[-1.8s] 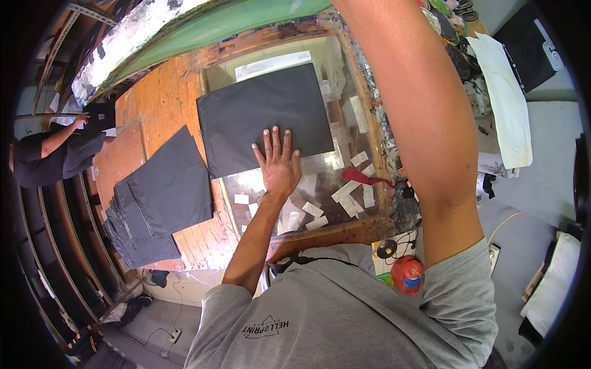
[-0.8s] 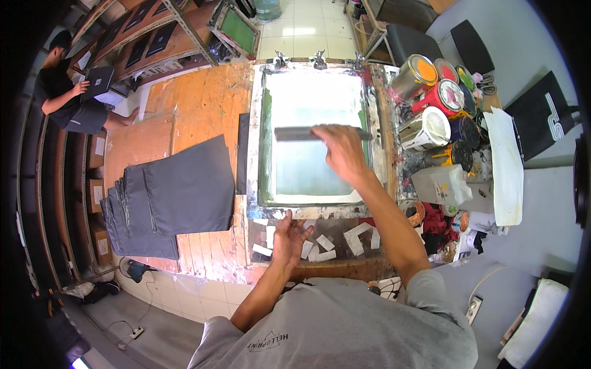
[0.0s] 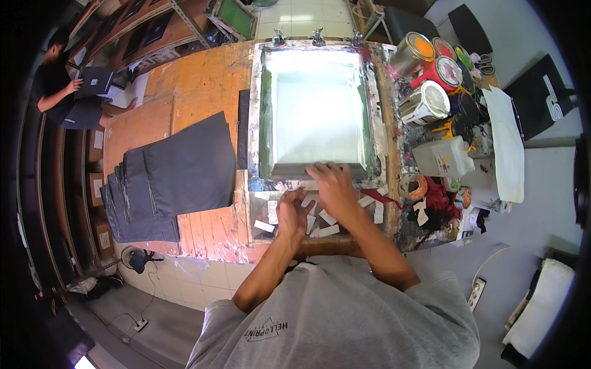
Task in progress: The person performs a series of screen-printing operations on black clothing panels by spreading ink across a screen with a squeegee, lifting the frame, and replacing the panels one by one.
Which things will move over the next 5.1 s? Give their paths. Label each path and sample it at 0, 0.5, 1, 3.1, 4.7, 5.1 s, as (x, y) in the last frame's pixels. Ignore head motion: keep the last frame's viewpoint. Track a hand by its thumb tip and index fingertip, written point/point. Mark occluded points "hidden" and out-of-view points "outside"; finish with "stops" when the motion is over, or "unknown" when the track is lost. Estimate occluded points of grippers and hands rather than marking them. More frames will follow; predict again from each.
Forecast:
screen printing frame with green mesh: (316, 118) (314, 118) (314, 117) (330, 33) (295, 24) (315, 29)
dark squeegee: (319, 172) (316, 164) (316, 92) hidden hidden hidden
black fabric panel: (189, 168) (189, 168) (189, 168) (195, 175) (296, 127) (298, 125)
left hand: (295, 191)/(298, 189) (295, 196)/(294, 193) (294, 196)/(291, 195) (237, 182)/(226, 180) (320, 164)/(313, 142) (321, 160)/(313, 138)
right hand: (326, 184)/(310, 166) (318, 174)/(308, 159) (321, 102)/(306, 92) outside outside outside

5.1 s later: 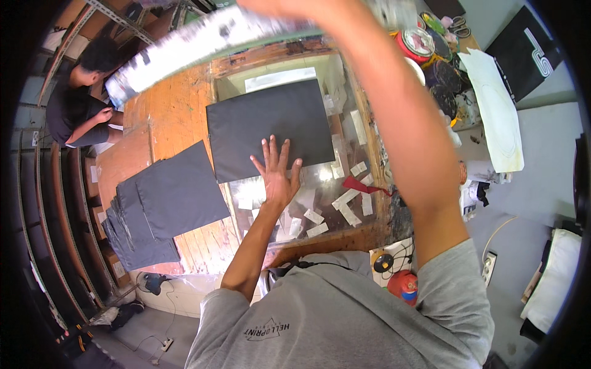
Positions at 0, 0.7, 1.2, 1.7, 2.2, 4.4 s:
screen printing frame with green mesh: (235, 39) (282, 117) (283, 118) (286, 117) (283, 118) (248, 28)
dark squeegee: hidden (278, 67) (294, 161) (298, 177) (279, 87) hidden
black fabric panel: (270, 129) (215, 144) stops
left hand: (297, 161)/(285, 140) (277, 196)/(281, 195) (280, 197)/(279, 198) (279, 196)/(279, 191) (277, 199)/(277, 197) (211, 195)/(210, 196)
right hand: outside (287, 76)/(270, 67) (304, 171)/(284, 156) (305, 187)/(287, 172) (286, 95)/(270, 88) outside

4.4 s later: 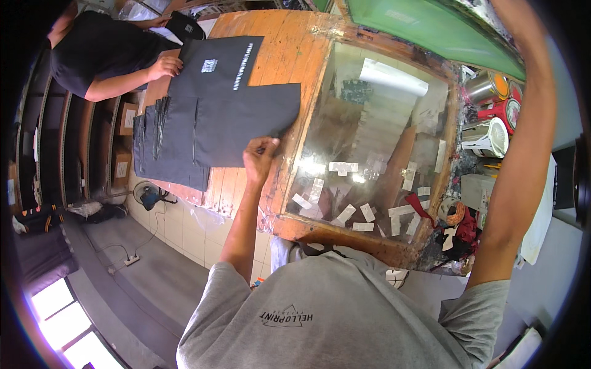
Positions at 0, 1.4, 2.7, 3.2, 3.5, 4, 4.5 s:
screen printing frame with green mesh: (439, 28) (426, 20) (384, 110) stops
dark squeegee: hidden hidden (396, 65) (384, 138) (376, 160) (378, 145) (392, 97)
black fabric panel: (246, 123) (361, 115) (311, 98) stops
left hand: (277, 143)/(274, 143) (374, 158)/(380, 138) (342, 176)/(343, 178) (347, 180)/(345, 178) (343, 175)/(347, 172) (339, 178)/(343, 178) (340, 180)/(340, 180)
right hand: outside outside (400, 75)/(389, 59) (385, 152)/(377, 130) (379, 174)/(371, 151) (378, 158)/(371, 140) (394, 110)/(384, 91)

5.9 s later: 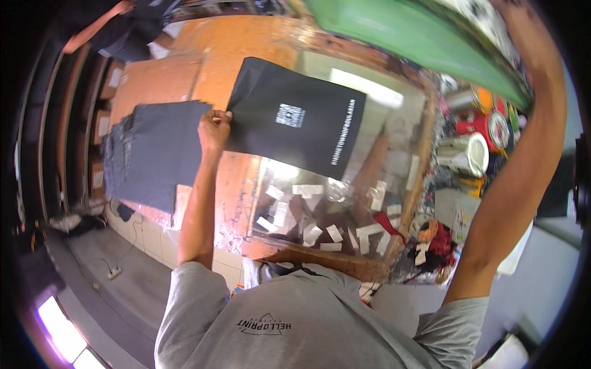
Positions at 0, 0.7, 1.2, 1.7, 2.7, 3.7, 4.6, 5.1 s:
screen printing frame with green mesh: (420, 39) (405, 33) (406, 31) (397, 28) (430, 59) (409, 50) (426, 66) (407, 114)
dark squeegee: hidden outside outside outside hidden hidden outside (421, 32)
black fabric panel: (293, 117) outside stops
black fabric panel: (171, 143) (194, 149) (216, 150) (220, 132) (339, 126) (334, 130) stops
left hand: (229, 113)/(224, 117) (193, 156)/(172, 152) (261, 161)/(250, 151) (263, 155)/(255, 150) (374, 154)/(376, 128) (344, 174)/(347, 154) (351, 134)/(344, 109) (342, 170)/(338, 145)

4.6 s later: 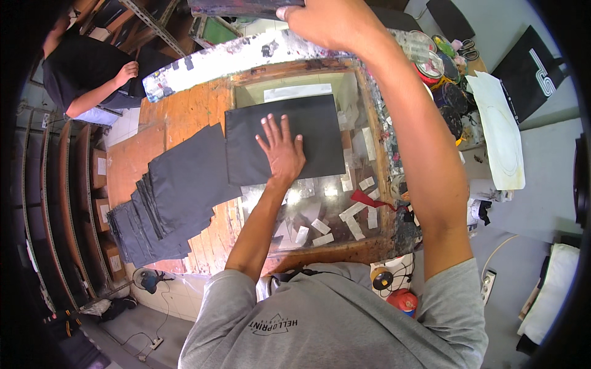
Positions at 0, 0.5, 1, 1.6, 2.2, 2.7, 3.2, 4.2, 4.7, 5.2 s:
screen printing frame with green mesh: (272, 54) (283, 93) (284, 112) (298, 128) (299, 130) (300, 129) (299, 130) hidden hidden (290, 41)
dark squeegee: (248, 6) (255, 36) (265, 72) (293, 77) (306, 184) (306, 182) (296, 95) hidden hidden hidden
black fabric panel: (284, 139) (285, 140) (232, 148) (232, 148) (232, 148) (232, 148) (232, 148) (286, 140) (227, 147) (145, 41)
left hand: (299, 136)/(283, 119) (306, 170)/(294, 151) (297, 177)/(283, 156) (279, 204)/(287, 203) (284, 204)/(286, 201) (283, 205)/(289, 201) (284, 210)/(284, 207) (228, 156)/(219, 159) (175, 164)/(172, 169) (236, 185)/(227, 189)
right hand: (311, 21)/(278, 16) (304, 41)/(273, 16) (305, 88)/(285, 65) (300, 84)/(284, 75) (313, 197)/(297, 180) (312, 197)/(297, 182) (302, 102)/(288, 94) unknown

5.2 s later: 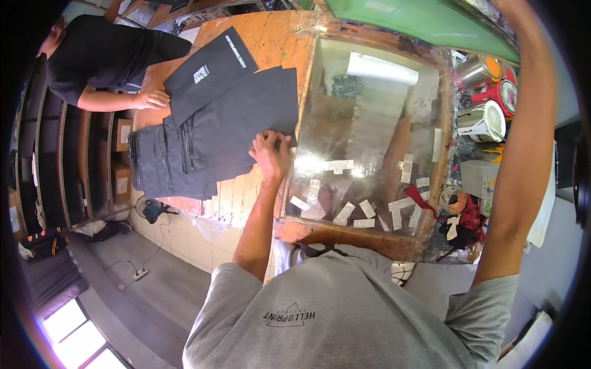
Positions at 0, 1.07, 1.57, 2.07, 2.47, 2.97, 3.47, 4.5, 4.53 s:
screen printing frame with green mesh: (429, 20) hidden (400, 6) (408, 72) (376, 102) stops
dark squeegee: hidden hidden hidden (402, 13) (391, 73) (383, 95) (373, 153) (381, 141) (380, 148)
black fabric panel: (242, 120) (354, 107) (352, 110) (301, 98) stops
left hand: (290, 138)/(279, 139) (374, 143)/(372, 120) (372, 151)/(370, 128) (369, 157)/(363, 130) (337, 171)/(344, 174) (345, 179)/(341, 179) (342, 174)/(344, 170) (343, 177)/(340, 177) (344, 177)/(340, 176)

